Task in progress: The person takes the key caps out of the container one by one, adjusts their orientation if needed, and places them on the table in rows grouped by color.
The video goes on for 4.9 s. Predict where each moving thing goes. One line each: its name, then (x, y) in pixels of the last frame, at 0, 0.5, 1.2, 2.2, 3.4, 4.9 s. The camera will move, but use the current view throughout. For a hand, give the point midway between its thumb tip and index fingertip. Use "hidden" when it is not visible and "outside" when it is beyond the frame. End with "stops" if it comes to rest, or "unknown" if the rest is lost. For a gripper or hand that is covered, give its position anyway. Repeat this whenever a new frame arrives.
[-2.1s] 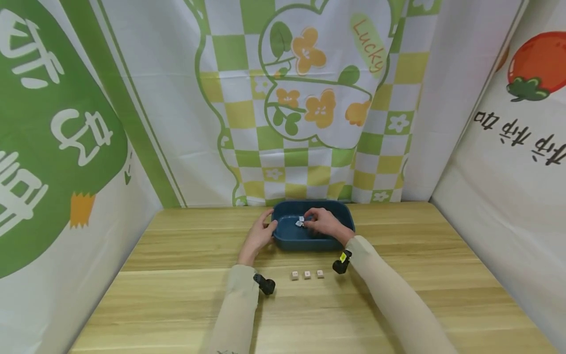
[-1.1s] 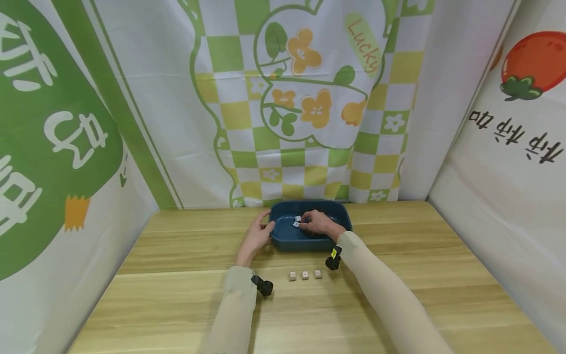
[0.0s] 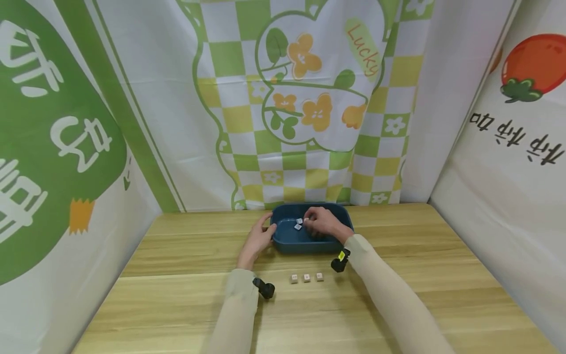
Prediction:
pink key cap: (306, 219) (310, 217) (314, 222) (324, 238) (331, 261) (332, 275)
right hand: (296, 221) (299, 218) (303, 223) (312, 241) (321, 263) (322, 274)

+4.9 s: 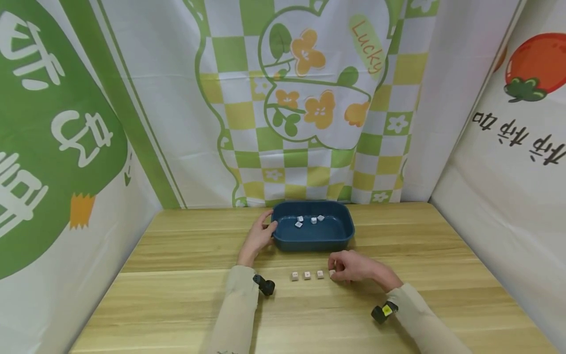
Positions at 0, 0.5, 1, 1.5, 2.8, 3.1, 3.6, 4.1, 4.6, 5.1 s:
right hand: (322, 272) (323, 271) (324, 253) (317, 230) (309, 219) stops

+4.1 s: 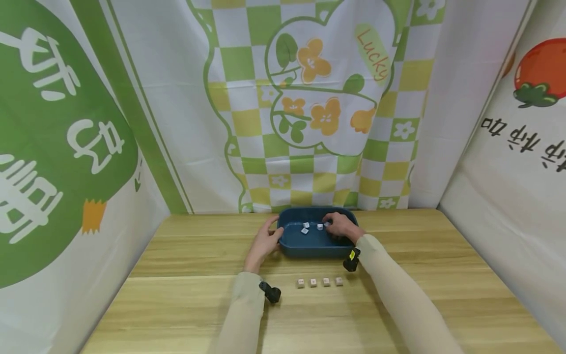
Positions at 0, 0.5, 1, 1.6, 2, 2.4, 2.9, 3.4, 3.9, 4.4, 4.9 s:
white key cap: (327, 224) (328, 224) (326, 222) (325, 221) (323, 223) (318, 229) (313, 241) (312, 252) (308, 268) (306, 277) (302, 290)
right hand: (317, 224) (319, 225) (317, 223) (316, 222) (313, 223) (310, 227) (304, 241) (303, 252) (300, 269) (300, 277) (294, 289)

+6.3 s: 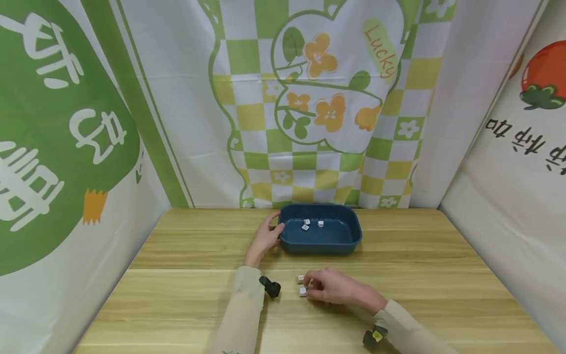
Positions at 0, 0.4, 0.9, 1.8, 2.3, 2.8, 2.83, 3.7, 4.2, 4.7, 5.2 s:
right hand: (297, 288) (301, 272) (301, 245) (308, 223) (313, 226) (312, 223) stops

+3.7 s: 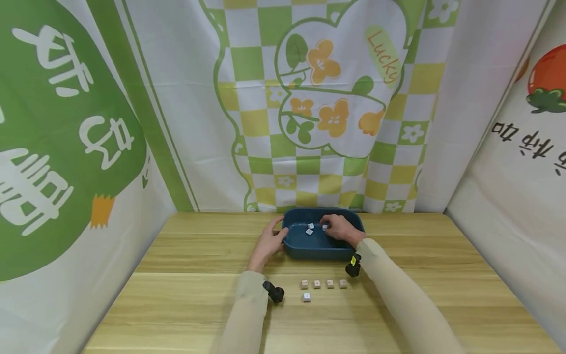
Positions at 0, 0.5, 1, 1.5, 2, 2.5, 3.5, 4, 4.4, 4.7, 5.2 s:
white key cap: (325, 227) (324, 228) (323, 228) (324, 227) (325, 225) (325, 229) (324, 253) (322, 268) (320, 284) (318, 293) (318, 297)
right hand: (315, 226) (314, 226) (313, 226) (315, 224) (316, 222) (316, 225) (315, 251) (313, 266) (310, 281) (308, 288) (309, 292)

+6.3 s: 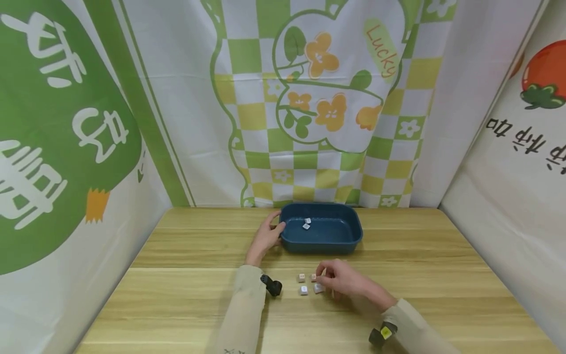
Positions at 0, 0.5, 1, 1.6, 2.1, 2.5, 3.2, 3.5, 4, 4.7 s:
right hand: (308, 277) (306, 250) (305, 226) (303, 222) (299, 220) (298, 222) (296, 225) (297, 226) (299, 226) (302, 220)

